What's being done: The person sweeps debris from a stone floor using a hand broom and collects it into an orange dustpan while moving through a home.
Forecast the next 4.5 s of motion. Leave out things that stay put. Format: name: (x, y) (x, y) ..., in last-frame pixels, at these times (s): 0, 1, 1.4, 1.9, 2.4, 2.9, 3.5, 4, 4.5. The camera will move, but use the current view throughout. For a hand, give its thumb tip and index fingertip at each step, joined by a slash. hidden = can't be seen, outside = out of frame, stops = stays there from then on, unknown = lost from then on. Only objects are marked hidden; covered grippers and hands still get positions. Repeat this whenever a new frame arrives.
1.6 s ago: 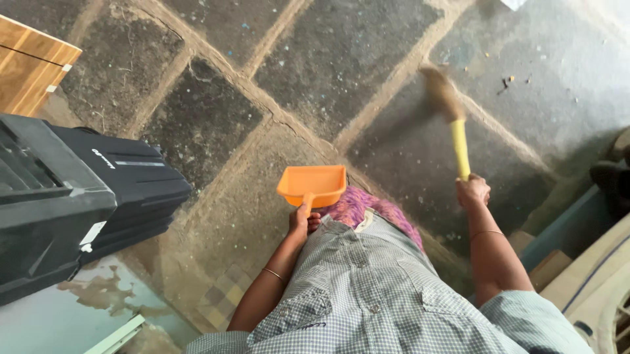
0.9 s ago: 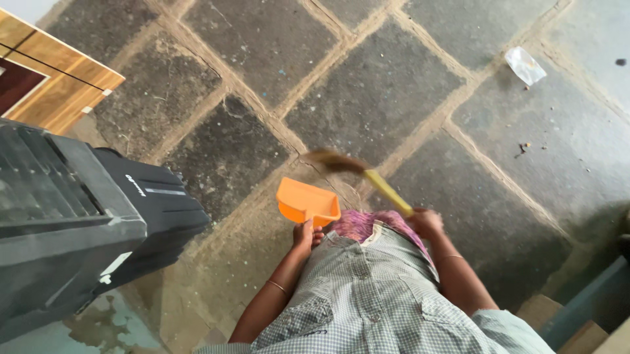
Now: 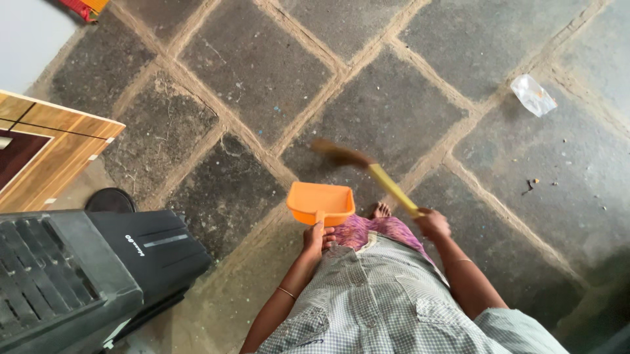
orange dustpan: (321, 204) (294, 143) (285, 118) (262, 102) (270, 62) (278, 38) outside outside outside
yellow-handled grass broom: (378, 172) (352, 107) (425, 58) (292, 73) outside outside outside outside outside
left hand: (320, 218)/(327, 222) (293, 153)/(301, 158) (280, 130)/(289, 137) (265, 110)/(273, 117) (268, 73)/(276, 80) (275, 45)/(283, 55) outside/(280, 10) outside outside
right hand: (412, 218)/(416, 208) (377, 143)/(385, 138) (400, 109)/(412, 105) (334, 99)/(335, 89) (398, 35)/(412, 33) (320, 19)/(317, 11) outside outside (393, 1)/(411, 1)

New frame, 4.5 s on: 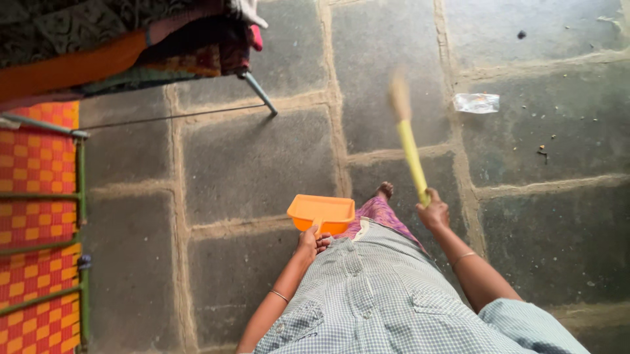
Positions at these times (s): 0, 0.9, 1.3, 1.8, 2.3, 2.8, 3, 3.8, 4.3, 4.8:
orange dustpan: (321, 213) (365, 133) (397, 101) (417, 53) (428, 51) (440, 38) (439, 39) (500, 46) (522, 51) (540, 35)
yellow-handled grass broom: (407, 136) (448, 52) (476, 100) (469, 82) (547, 81) (469, 114) (511, 39) (574, 156) (580, 36) outside
clear plastic wrapper: (476, 103) (476, 103) (476, 103) (476, 103) (574, 8) (544, 83) (544, 83) (544, 83) (600, 13) (600, 3)
left hand: (315, 221)/(327, 228) (358, 145)/(369, 156) (387, 112)/(393, 123) (405, 64)/(404, 78) (416, 56)/(412, 70) (420, 46)/(419, 57) (425, 46)/(424, 60) (479, 50)/(476, 61) (500, 53)/(496, 64) (526, 32)/(515, 44)
right hand: (418, 204)/(427, 189) (449, 114)/(456, 105) (486, 137)/(494, 133) (479, 120)/(488, 120) (483, 150)/(504, 152) (447, 105)/(447, 105) (468, 76)/(469, 78) (538, 152)/(542, 158) (539, 107)/(557, 104) (606, 137)/(606, 148)

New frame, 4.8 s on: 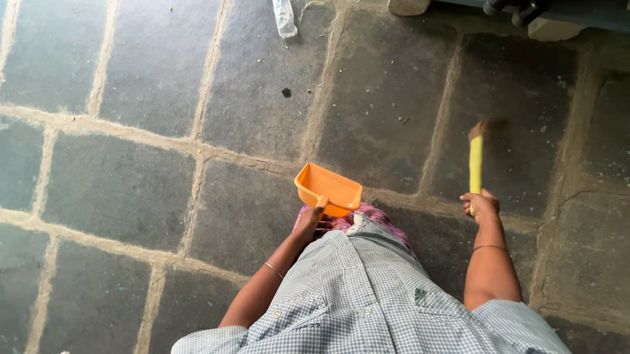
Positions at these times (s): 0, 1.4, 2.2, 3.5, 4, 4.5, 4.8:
orange dustpan: (328, 190) (308, 126) (358, 68) (370, 21) (390, 22) (377, 73) (370, 84)
yellow-handled grass broom: (476, 149) (388, 93) (477, 47) (418, 35) outside (439, 23) (469, 24)
left hand: (321, 206)/(328, 214) (304, 138)/(313, 150) (352, 88)/(354, 96) (363, 37)/(366, 49) (382, 38)/(382, 53) (374, 85)/(377, 94) (372, 97)/(374, 104)
right hand: (458, 193)/(465, 188) (397, 142)/(399, 134) (472, 124)/(488, 112) (453, 117)/(460, 106) (454, 35)/(459, 42) (425, 35)/(445, 26) (468, 36)/(477, 21)

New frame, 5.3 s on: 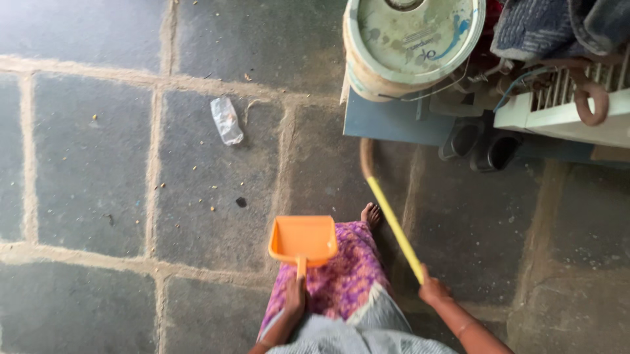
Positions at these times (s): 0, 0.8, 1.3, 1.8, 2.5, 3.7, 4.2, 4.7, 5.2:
orange dustpan: (303, 241) (236, 232) (229, 244) (212, 226) (207, 141) (177, 83) (186, 27) (172, 8) outside
yellow-handled grass broom: (385, 206) (366, 247) (259, 211) (294, 162) (304, 82) (175, 37) outside outside outside
left hand: (301, 270)/(305, 279) (244, 256)/(252, 268) (234, 260)/(243, 272) (217, 245)/(229, 256) (212, 177)/(222, 181) (179, 99)/(193, 113) (183, 51)/(197, 69) (174, 33)/(192, 50) (181, 27)/(195, 40)
right hand: (420, 285)/(422, 256) (387, 336)/(394, 325) (320, 271)/(321, 256) (302, 220)/(310, 201) (301, 139)/(311, 125) (266, 83)/(255, 54) (291, 42)/(302, 26) outside outside

